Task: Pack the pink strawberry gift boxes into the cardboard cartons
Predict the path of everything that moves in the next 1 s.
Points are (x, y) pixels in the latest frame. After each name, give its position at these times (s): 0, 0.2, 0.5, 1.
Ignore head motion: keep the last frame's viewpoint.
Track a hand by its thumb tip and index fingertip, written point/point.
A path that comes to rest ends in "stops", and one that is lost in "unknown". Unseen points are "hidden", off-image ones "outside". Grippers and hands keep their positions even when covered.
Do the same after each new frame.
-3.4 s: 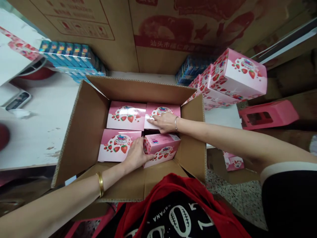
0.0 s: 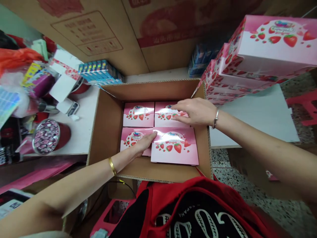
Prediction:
left hand: (157, 130)/(160, 136) (159, 132)/(160, 138) (155, 137)/(151, 138) (166, 150)/(174, 144)

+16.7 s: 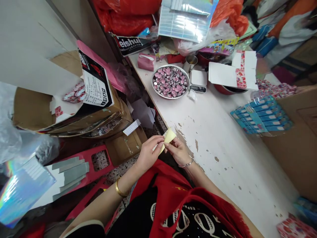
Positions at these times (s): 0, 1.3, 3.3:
yellow sticker sheet: (168, 139) (146, 158) hidden
right hand: (164, 143)/(164, 139) (150, 141)/(147, 138) outside

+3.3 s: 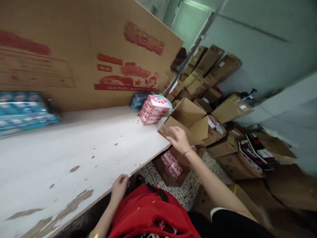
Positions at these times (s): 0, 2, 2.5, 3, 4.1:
pink strawberry gift box: (158, 104) (161, 99) (160, 94) (211, 91) (184, 115)
left hand: (142, 166)/(142, 170) (157, 100)/(154, 103) (157, 97)/(152, 97) (209, 99)/(197, 95) (182, 117)/(181, 119)

